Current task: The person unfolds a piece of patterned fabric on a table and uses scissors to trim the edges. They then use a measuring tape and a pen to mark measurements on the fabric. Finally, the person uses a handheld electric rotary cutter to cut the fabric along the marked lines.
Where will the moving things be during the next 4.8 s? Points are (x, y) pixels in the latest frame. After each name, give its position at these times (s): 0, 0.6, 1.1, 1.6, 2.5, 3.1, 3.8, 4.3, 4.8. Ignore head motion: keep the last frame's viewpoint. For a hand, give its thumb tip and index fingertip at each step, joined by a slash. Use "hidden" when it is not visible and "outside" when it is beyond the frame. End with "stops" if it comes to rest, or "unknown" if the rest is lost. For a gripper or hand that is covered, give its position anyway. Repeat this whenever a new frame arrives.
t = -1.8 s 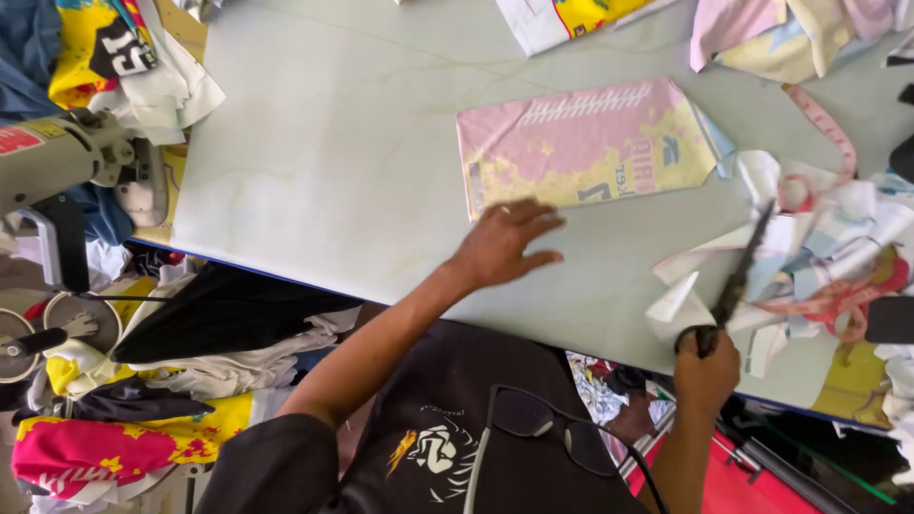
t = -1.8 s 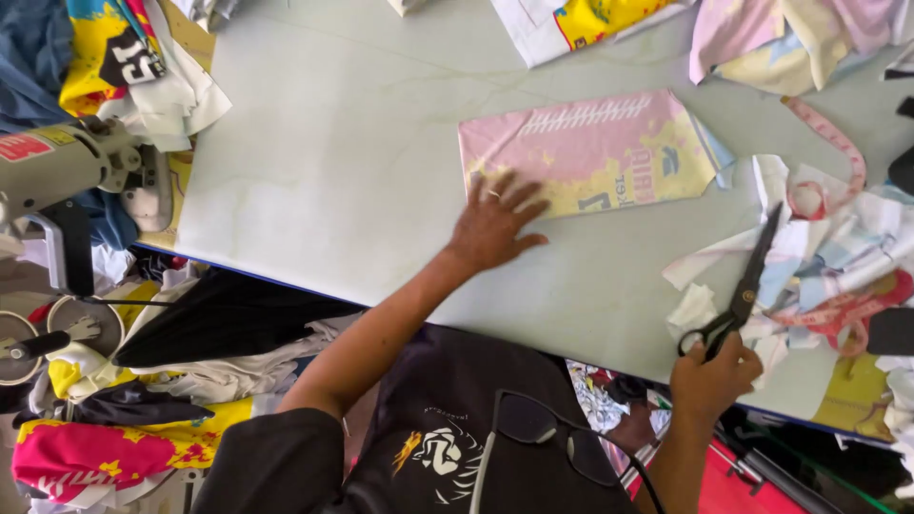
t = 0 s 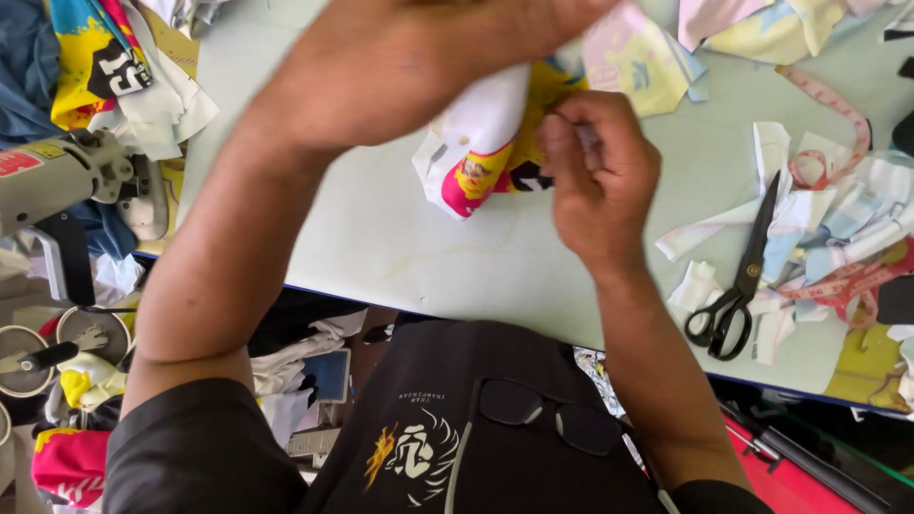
folded pink and yellow cut jersey piece: (628, 64) (628, 64) (628, 64) (628, 64) (564, 41) (524, 53) stops
printed fabric panel with white border: (493, 136) (521, 148) (530, 162) (547, 100) (467, 215) (452, 222) (456, 93) (444, 188) (434, 200)
right hand: (552, 114)/(557, 121) (605, 99)/(623, 93) (611, 119)/(620, 104) unknown

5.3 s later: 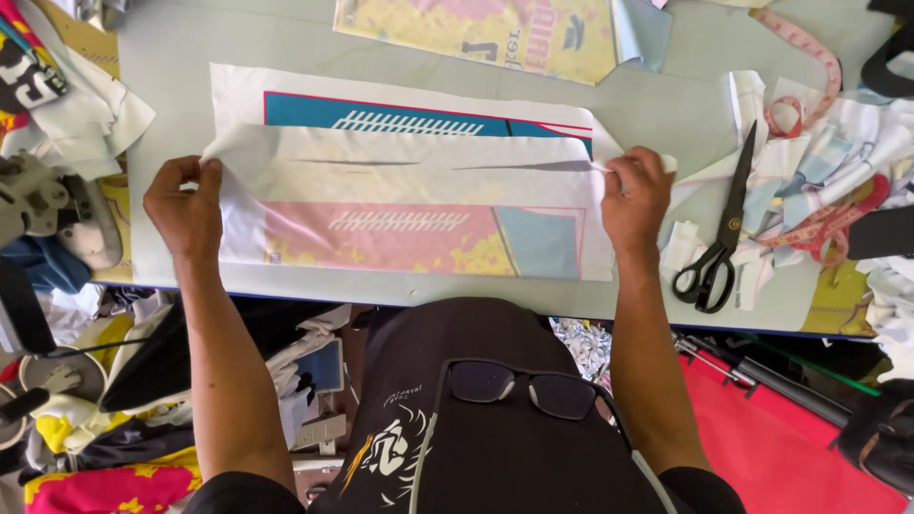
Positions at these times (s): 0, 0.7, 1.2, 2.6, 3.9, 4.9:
folded pink and yellow cut jersey piece: (493, 31) (493, 31) (493, 31) (493, 31) (493, 31) (543, 2)
printed fabric panel with white border: (421, 186) (428, 144) (437, 125) (403, 161) (440, 131) (430, 116)
left hand: (212, 165)/(209, 167) (207, 78)/(188, 61) (212, 46)/outside (214, 214)/(208, 210) (248, 28)/(241, 32) outside
right hand: (611, 173)/(607, 172) (650, 111)/(657, 111) (648, 80)/(657, 81) (593, 239)/(625, 223) (638, 125)/(620, 97) unknown

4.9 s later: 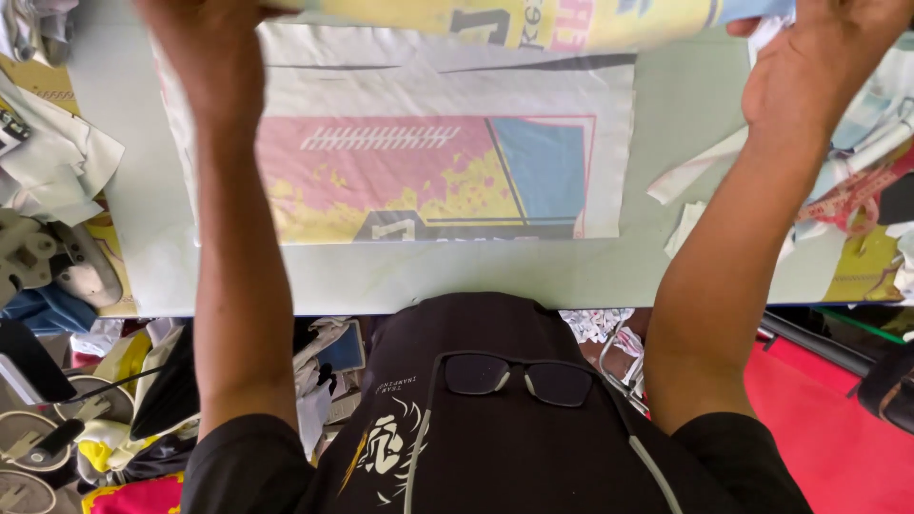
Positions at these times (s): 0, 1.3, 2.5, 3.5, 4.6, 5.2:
folded pink and yellow cut jersey piece: (514, 17) (400, 197) (406, 192) (395, 195) (410, 185) (408, 186)
left hand: outside (237, 236)/(224, 231) (244, 247)/(233, 234) (229, 257)/(227, 242) (231, 146)/(228, 148) (232, 147)/(230, 150)

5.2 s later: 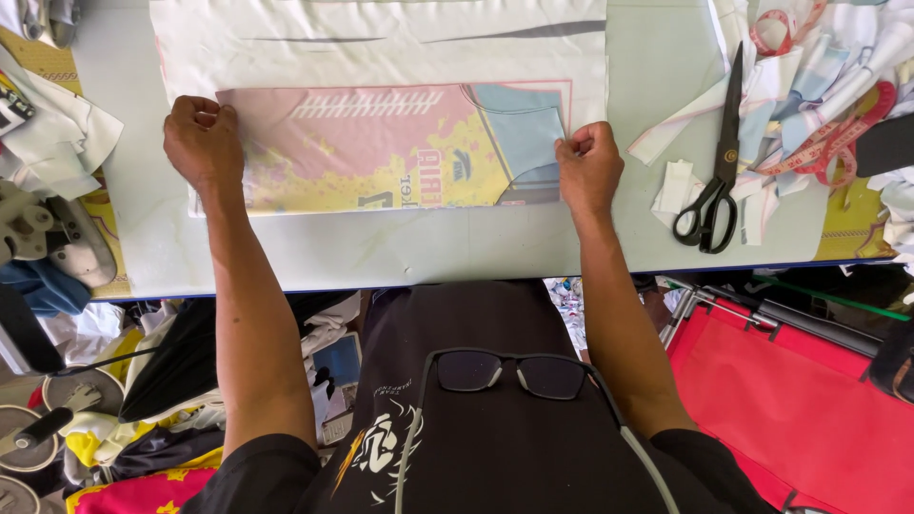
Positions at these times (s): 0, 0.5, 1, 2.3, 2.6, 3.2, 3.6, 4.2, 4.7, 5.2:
black tailor scissors: (727, 160) (727, 160) (721, 171) (556, 261) (553, 260) (537, 228) (524, 218) (585, 233) (590, 201) (582, 185)
left hand: (221, 115)/(219, 117) (224, 108)/(210, 106) (504, 122)/(505, 117) (528, 137)/(531, 123) (528, 137)/(530, 123) (525, 136)/(526, 120) (521, 136)/(523, 119) (523, 134)/(527, 120) (528, 138)/(534, 118) (529, 140)/(531, 119)
right hand: (562, 146)/(574, 146) (638, 191)/(650, 187) (707, 229)/(708, 223) (533, 297)/(552, 317) (525, 297)/(548, 322) (502, 258)/(510, 291) (494, 246)/(484, 273) (578, 285)/(586, 298) (580, 252)/(610, 270) (573, 232)/(591, 250)

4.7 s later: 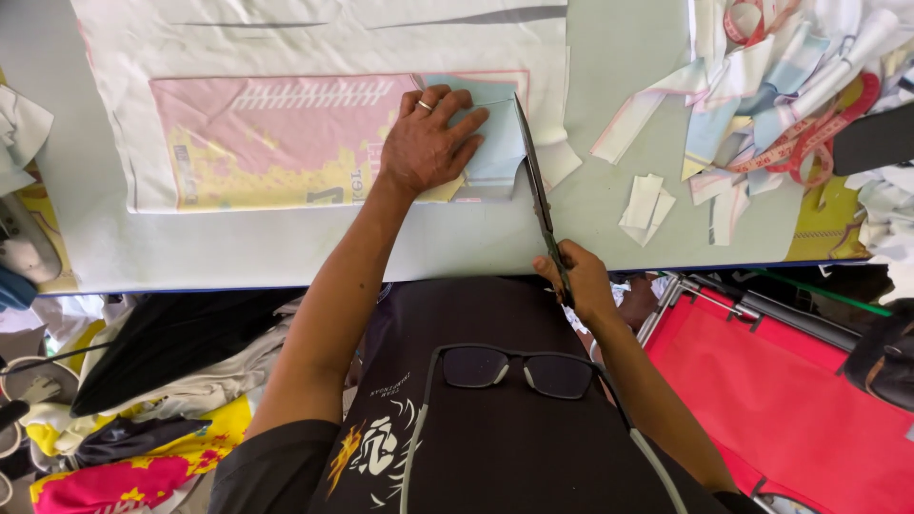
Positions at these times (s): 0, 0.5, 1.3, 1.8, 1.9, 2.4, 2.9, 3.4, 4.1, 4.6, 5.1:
black tailor scissors: (541, 204) (536, 186) (617, 121) (596, 74) (593, 72) (591, 73) (563, 78) (533, 93) (507, 122) (485, 145) (459, 143)
left hand: (478, 135)/(482, 114) (479, 136)/(482, 114) (503, 173)/(491, 150) (505, 169)/(491, 145) (506, 169)/(491, 146) (506, 168)/(492, 146) (506, 168)/(492, 146) (505, 171)/(491, 145) (402, 116)/(378, 85) (396, 116)/(372, 91) (389, 116)/(369, 93)
right hand: (532, 257)/(563, 276) (526, 234)/(546, 252) (660, 166)/(682, 157) (650, 95)/(668, 76) (646, 90)/(664, 74) (643, 97)/(672, 68) (615, 109)/(653, 66) (581, 138)/(615, 93) (530, 179)/(566, 154) (493, 202)/(533, 193) (464, 199)/(511, 197)

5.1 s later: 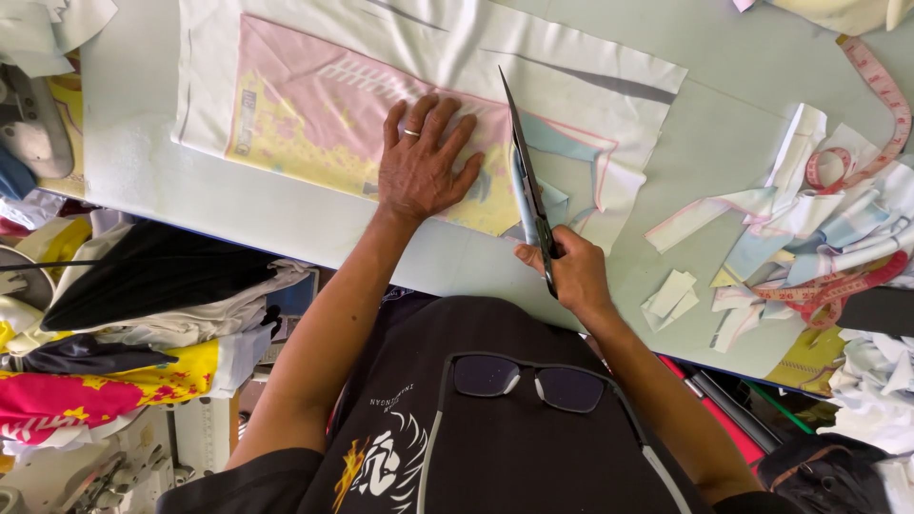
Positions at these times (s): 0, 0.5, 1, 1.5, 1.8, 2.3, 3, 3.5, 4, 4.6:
black tailor scissors: (531, 193) (636, 206) (673, 313) (613, 216) (587, 178) (579, 169) (509, 136) (468, 119) (421, 98) (390, 84)
folded pink and yellow cut jersey piece: (364, 121) (364, 121) (364, 121) (404, 168) (407, 172) stops
printed fabric panel with white border: (443, 57) (443, 57) (443, 57) (486, 89) (482, 94) (463, 96) (398, 108) stops
left hand: (480, 150)/(469, 121) (480, 161)/(469, 121) (506, 221)/(503, 188) (349, 166)/(319, 134) (346, 162)/(312, 134) stops
right hand: (517, 247)/(563, 262) (619, 268)/(653, 271) (662, 362)/(686, 374) (635, 273)/(664, 266) (617, 227)/(650, 215) (605, 229)/(648, 205) (535, 197)/(580, 166) (490, 178)/(537, 151) (451, 162)/(505, 132) (413, 142)/(464, 111)

